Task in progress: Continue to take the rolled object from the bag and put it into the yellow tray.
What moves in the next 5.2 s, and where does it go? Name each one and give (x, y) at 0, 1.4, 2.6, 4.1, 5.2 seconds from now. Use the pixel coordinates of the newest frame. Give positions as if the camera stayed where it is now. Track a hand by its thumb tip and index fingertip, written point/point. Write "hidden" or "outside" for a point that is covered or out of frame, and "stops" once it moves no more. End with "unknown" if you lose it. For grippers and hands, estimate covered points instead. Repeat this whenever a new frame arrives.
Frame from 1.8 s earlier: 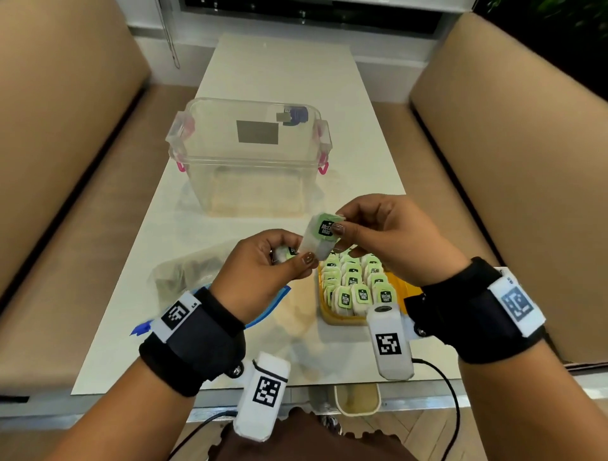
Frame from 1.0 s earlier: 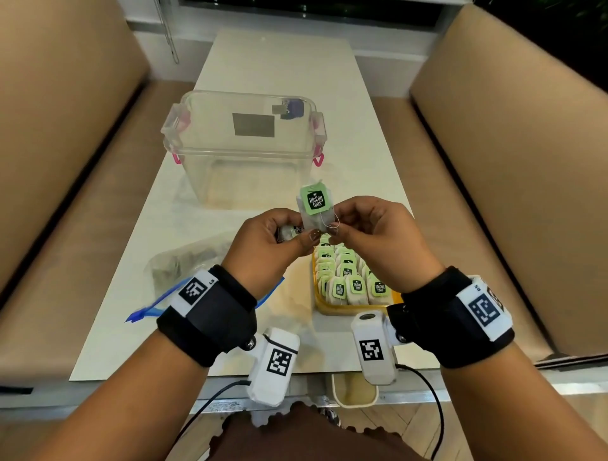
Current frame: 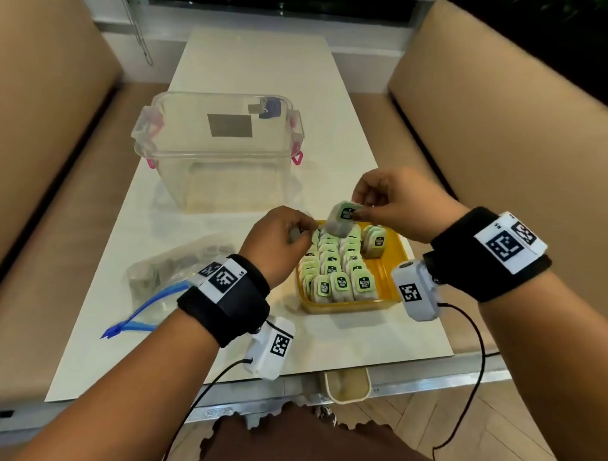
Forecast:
clear zip bag with blue seal: (171, 278) (171, 278) (171, 278) (182, 267) (193, 253)
green-labelled tea bag: (295, 233) (329, 229) (380, 248) (371, 254) (371, 254)
left hand: (308, 231)/(318, 229) (329, 232)/(320, 208) (303, 250)/(293, 233) (151, 316)/(159, 320) (118, 287)/(138, 273)
right hand: (350, 214)/(356, 209) (341, 229)/(343, 228) (389, 237)/(384, 236) (195, 306)/(184, 294) (147, 284)/(146, 292)

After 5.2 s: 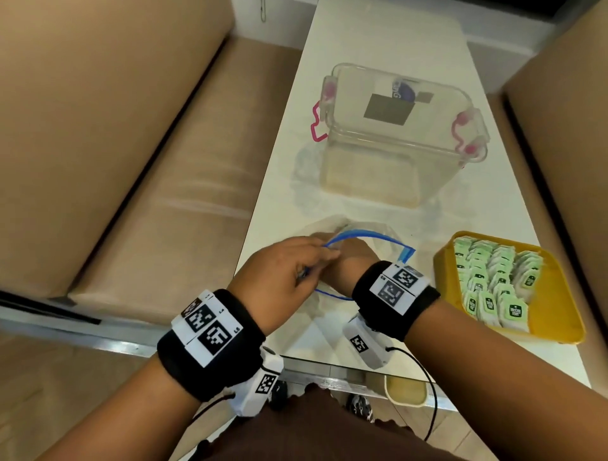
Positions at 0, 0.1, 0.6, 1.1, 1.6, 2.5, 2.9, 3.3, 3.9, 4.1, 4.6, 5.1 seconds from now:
clear zip bag with blue seal: (350, 238) (351, 235) (357, 223) (349, 249) stops
green-labelled tea bag: hidden hidden (392, 249) (519, 267) (602, 281) (578, 304) (576, 303) (576, 303) (576, 303) (576, 303) hidden hidden
green-labelled tea bag: hidden hidden hidden hidden hidden (487, 275) (495, 272) (509, 279) (551, 275) (569, 279) (540, 300) (538, 300)
green-labelled tea bag: hidden hidden hidden hidden hidden hidden hidden hidden (505, 263) (492, 264) (497, 272) (501, 274)
left hand: (322, 263)/(340, 254) (317, 259)/(337, 248) (334, 237)/(343, 229) (509, 263)/(481, 243) (520, 258)/(529, 258) (485, 271)/(488, 263) (487, 272)/(493, 265) (503, 282)/(496, 272) (510, 271)/(508, 268) (496, 270)/(496, 268) (501, 277)/(501, 273) (506, 278)/(502, 272)
right hand: (309, 259)/(313, 268) (317, 258)/(324, 266) (373, 250)/(384, 248) (467, 274)/(459, 261) (557, 265)/(564, 258) (559, 285)/(544, 287) (548, 271)/(544, 277) (558, 261)/(554, 264) (567, 269)/(564, 267) (589, 272)/(580, 268) (559, 285)/(547, 285) (560, 276)/(551, 275)

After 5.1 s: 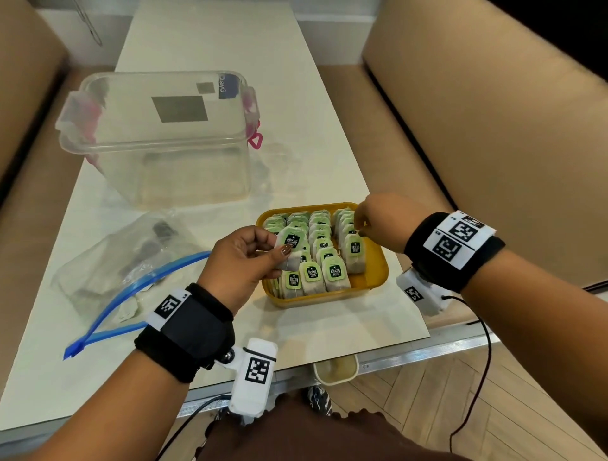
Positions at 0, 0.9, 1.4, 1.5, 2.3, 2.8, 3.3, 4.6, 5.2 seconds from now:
clear zip bag with blue seal: (129, 272) (129, 272) (129, 272) (129, 272) (129, 272) (130, 261) (139, 255) stops
green-labelled tea bag: (290, 244) (362, 269) (357, 263) (357, 263) (357, 263) (357, 263) (357, 263) hidden hidden
green-labelled tea bag: hidden hidden hidden hidden hidden hidden hidden (148, 224) (192, 251)
left hand: (285, 248)/(278, 244) (264, 251)/(251, 228) (265, 256)/(256, 237) (265, 256)/(256, 238) (120, 321)/(94, 288) (91, 301)/(89, 305) (76, 287)/(74, 290) (98, 184)/(159, 209) (176, 218)/(192, 225)
right hand: (361, 225)/(360, 225) (368, 251)/(362, 252) (365, 240)/(364, 244) (364, 241)/(363, 244) (141, 322)/(147, 318) (127, 301)/(146, 291) (128, 288)/(137, 285) (132, 248)/(125, 219) (183, 279)/(165, 234)

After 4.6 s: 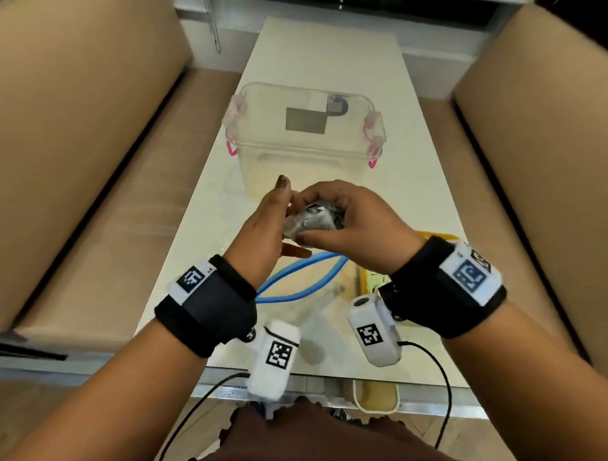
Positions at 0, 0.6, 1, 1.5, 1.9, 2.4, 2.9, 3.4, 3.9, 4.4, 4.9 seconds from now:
green-labelled tea bag: (313, 220) (324, 249) (325, 233) (338, 210) (342, 222) (362, 224) (380, 221) (421, 226) (459, 303) (455, 304) hidden
green-labelled tea bag: hidden hidden (332, 255) (323, 243) (325, 249) (340, 257) (356, 261) (375, 269) (377, 276) (377, 271) (378, 261)
left hand: (287, 178)/(315, 207) (321, 218)/(321, 226) (327, 238)/(319, 225) (323, 223)/(326, 227) (326, 226)/(327, 226) (343, 234)/(349, 233) (362, 243)/(366, 238) (384, 250)/(385, 243) (382, 256)/(386, 250) (381, 251)/(385, 246) (379, 240)/(380, 233)
right hand: (296, 236)/(293, 211) (315, 272)/(303, 229) (335, 240)/(320, 224) (349, 215)/(343, 211) (344, 234)/(338, 219) (373, 216)/(370, 212) (393, 217)/(397, 216) (436, 224)/(434, 221) (467, 289)/(456, 288) (464, 279)/(451, 272) (379, 259)/(387, 251)

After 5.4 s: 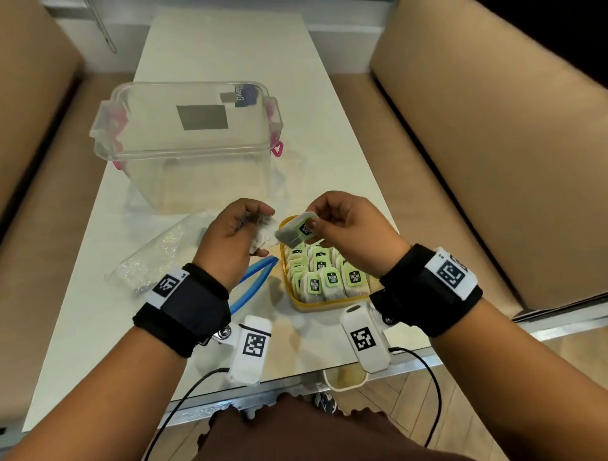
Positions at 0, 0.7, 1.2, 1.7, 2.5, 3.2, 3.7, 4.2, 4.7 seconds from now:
green-labelled tea bag: (297, 229) (325, 224) (332, 229) (322, 214) (383, 265) (379, 277) hidden hidden hidden
green-labelled tea bag: hidden hidden hidden hidden (299, 260) (295, 259) (319, 253) (327, 237) (335, 227)
green-labelled tea bag: hidden hidden hidden hidden hidden hidden (297, 238) (289, 253) (296, 240)
left hand: (253, 230)/(272, 218) (304, 229)/(306, 224) (322, 239)/(317, 232) (316, 238)/(313, 233) (322, 262)/(319, 253) (308, 257)/(316, 251) (304, 245)/(310, 234) (283, 242)/(306, 240) (329, 237)/(320, 237)
right hand: (312, 221)/(308, 221) (335, 217)/(336, 216) (338, 221)/(334, 219) (328, 224)/(327, 221) (383, 264)/(387, 256) (390, 274)/(388, 272) (342, 257)/(326, 241) (337, 231)/(336, 230) (342, 223)/(348, 223)

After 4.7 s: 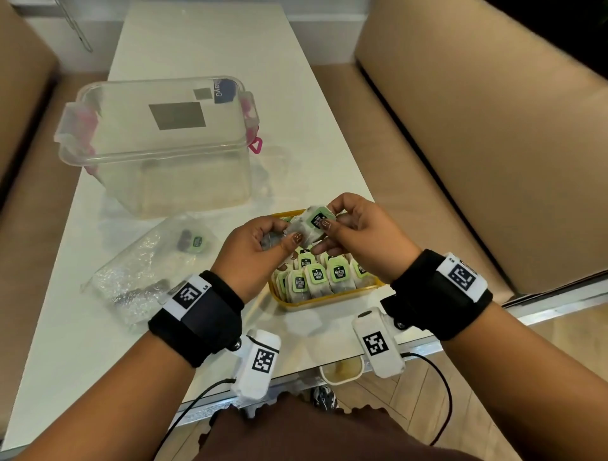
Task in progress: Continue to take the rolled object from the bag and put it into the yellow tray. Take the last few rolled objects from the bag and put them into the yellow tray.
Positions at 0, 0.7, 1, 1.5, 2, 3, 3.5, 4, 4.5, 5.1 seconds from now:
clear zip bag with blue seal: (152, 269) (152, 269) (152, 269) (152, 269) (152, 269) (152, 269) (152, 269) (152, 269) (152, 269) (136, 272)
green-labelled tea bag: (312, 224) (369, 267) (366, 274) (364, 273) (362, 272) (362, 272) (362, 272) hidden hidden hidden
green-labelled tea bag: (273, 240) (273, 257) (272, 258) (270, 257) (279, 261) (305, 237) (345, 244) (365, 271) (357, 266) (357, 266)
left hand: (306, 235)/(298, 235) (295, 250)/(297, 248) (291, 251)/(294, 247) (291, 250)/(295, 246) (270, 253)/(289, 232) (302, 251)/(299, 245) (292, 251)/(286, 239) (275, 261)/(267, 237) (267, 250)/(259, 228) (140, 300)/(141, 295)
right hand: (320, 220)/(327, 220) (369, 266)/(359, 260) (371, 270)/(355, 270) (378, 264)/(378, 267) (372, 254)/(361, 256) (315, 225)/(313, 224) (344, 245)/(341, 244) (362, 272)/(353, 263) (359, 239)/(355, 243) (183, 300)/(189, 307)

